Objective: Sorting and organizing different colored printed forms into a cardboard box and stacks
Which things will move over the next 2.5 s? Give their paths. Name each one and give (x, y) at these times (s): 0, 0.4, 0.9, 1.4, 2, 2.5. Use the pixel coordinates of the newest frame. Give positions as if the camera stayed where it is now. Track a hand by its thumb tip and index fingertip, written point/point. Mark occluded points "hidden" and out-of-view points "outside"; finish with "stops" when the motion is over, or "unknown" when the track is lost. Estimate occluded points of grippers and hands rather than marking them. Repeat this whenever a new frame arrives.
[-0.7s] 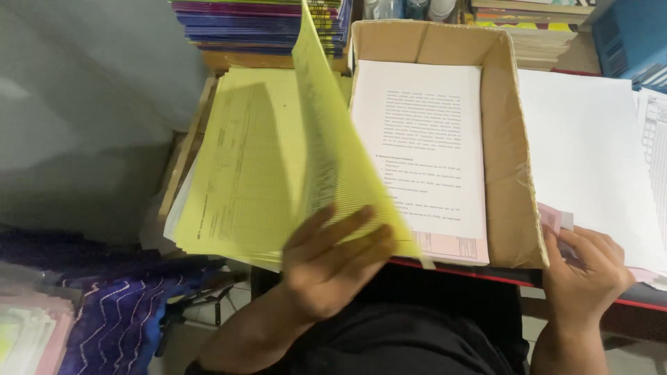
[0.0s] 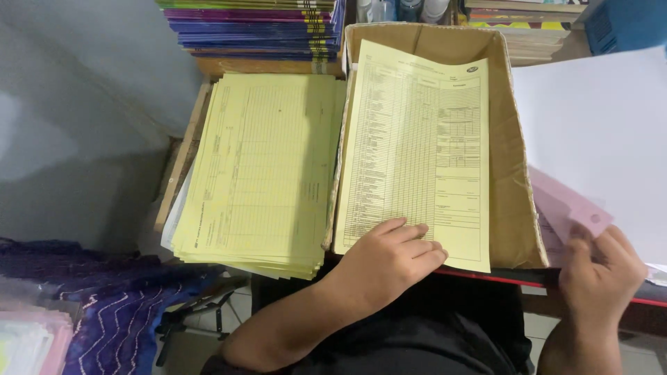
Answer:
yellow printed form: (419, 156) (420, 171) (375, 216) stops
white and pink sheets: (594, 146) (614, 163) (442, 160) (425, 175) (428, 172) (423, 168)
left hand: (428, 266)/(441, 258) (436, 277)/(448, 260) (416, 287)/(416, 271) (361, 273)/(337, 273) (348, 252)/(332, 240) (333, 246)/(326, 214)
right hand: (584, 232)/(576, 244) outside (464, 275)/(465, 248) (386, 274)/(387, 268) (390, 275)/(386, 263) (381, 266)/(355, 246)

